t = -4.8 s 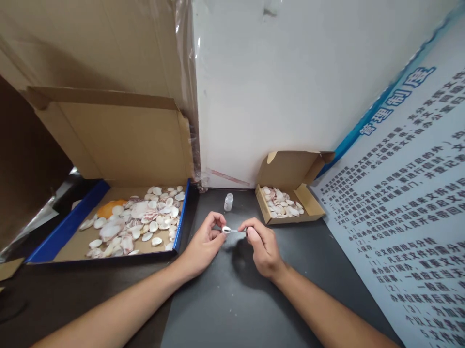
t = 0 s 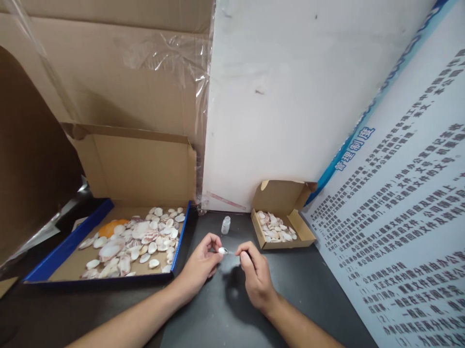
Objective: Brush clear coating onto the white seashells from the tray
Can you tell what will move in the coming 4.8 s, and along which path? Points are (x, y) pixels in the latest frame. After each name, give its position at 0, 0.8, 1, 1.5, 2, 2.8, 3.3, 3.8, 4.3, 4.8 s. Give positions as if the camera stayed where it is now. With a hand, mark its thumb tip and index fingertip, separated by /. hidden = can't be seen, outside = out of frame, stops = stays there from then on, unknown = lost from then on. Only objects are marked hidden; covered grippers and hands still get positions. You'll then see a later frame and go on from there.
black-capped applicator brush: (240, 255) (243, 258) (244, 259) (243, 257) (239, 263) (240, 262) (239, 265) (240, 267) (241, 263) (242, 263)
right hand: (241, 253)/(234, 259) (238, 256)/(234, 258) (244, 256)/(238, 260) (244, 260)/(239, 262) (239, 267)/(234, 270) (239, 269)/(233, 271) (238, 272)/(233, 273) (237, 271)/(233, 273) (243, 264)/(239, 264) (242, 266)/(246, 262)

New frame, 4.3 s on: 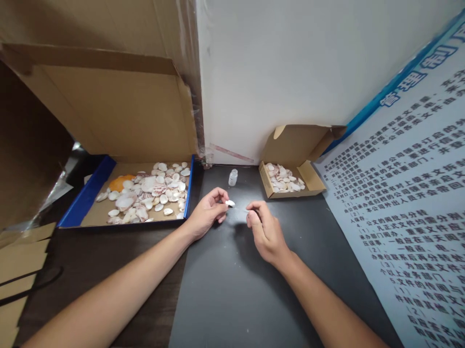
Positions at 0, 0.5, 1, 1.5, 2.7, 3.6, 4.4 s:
small white seashell: (230, 203) (230, 204) (231, 204) (230, 204) (233, 203) (237, 211) (230, 204)
left hand: (233, 205)/(227, 201) (233, 206)/(227, 201) (233, 206)/(227, 200) (233, 206)/(226, 200) (235, 207)/(233, 200) (240, 215)/(237, 207) (231, 211)/(234, 203)

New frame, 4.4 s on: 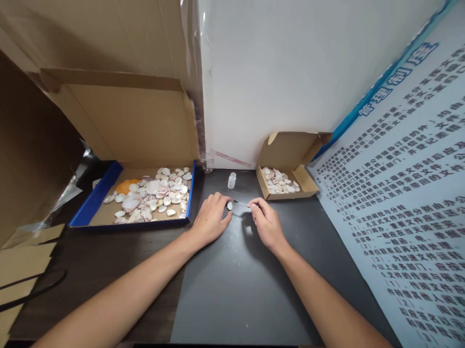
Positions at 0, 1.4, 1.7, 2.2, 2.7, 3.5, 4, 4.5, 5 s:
small white seashell: (230, 205) (230, 213) stops
black-capped applicator brush: (248, 206) (249, 212) (251, 211) stops
left hand: (231, 211)/(233, 205) (237, 217)/(234, 213) stops
right hand: (251, 204)/(248, 210) (245, 215)/(242, 216) (246, 214)/(243, 216) (246, 216)/(243, 218) stops

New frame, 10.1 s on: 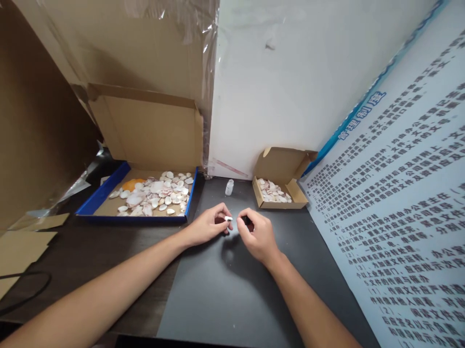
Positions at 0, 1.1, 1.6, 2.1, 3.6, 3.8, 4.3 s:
small white seashell: (228, 218) (199, 194) (195, 179) hidden hidden hidden hidden
small white seashell: hidden hidden hidden hidden hidden (284, 194) (285, 182)
left hand: (235, 222)/(228, 220) (202, 196)/(202, 196) (195, 184)/(199, 180) (278, 199)/(287, 200) (274, 197)/(280, 201) (274, 198)/(280, 203) (288, 183)/(289, 186)

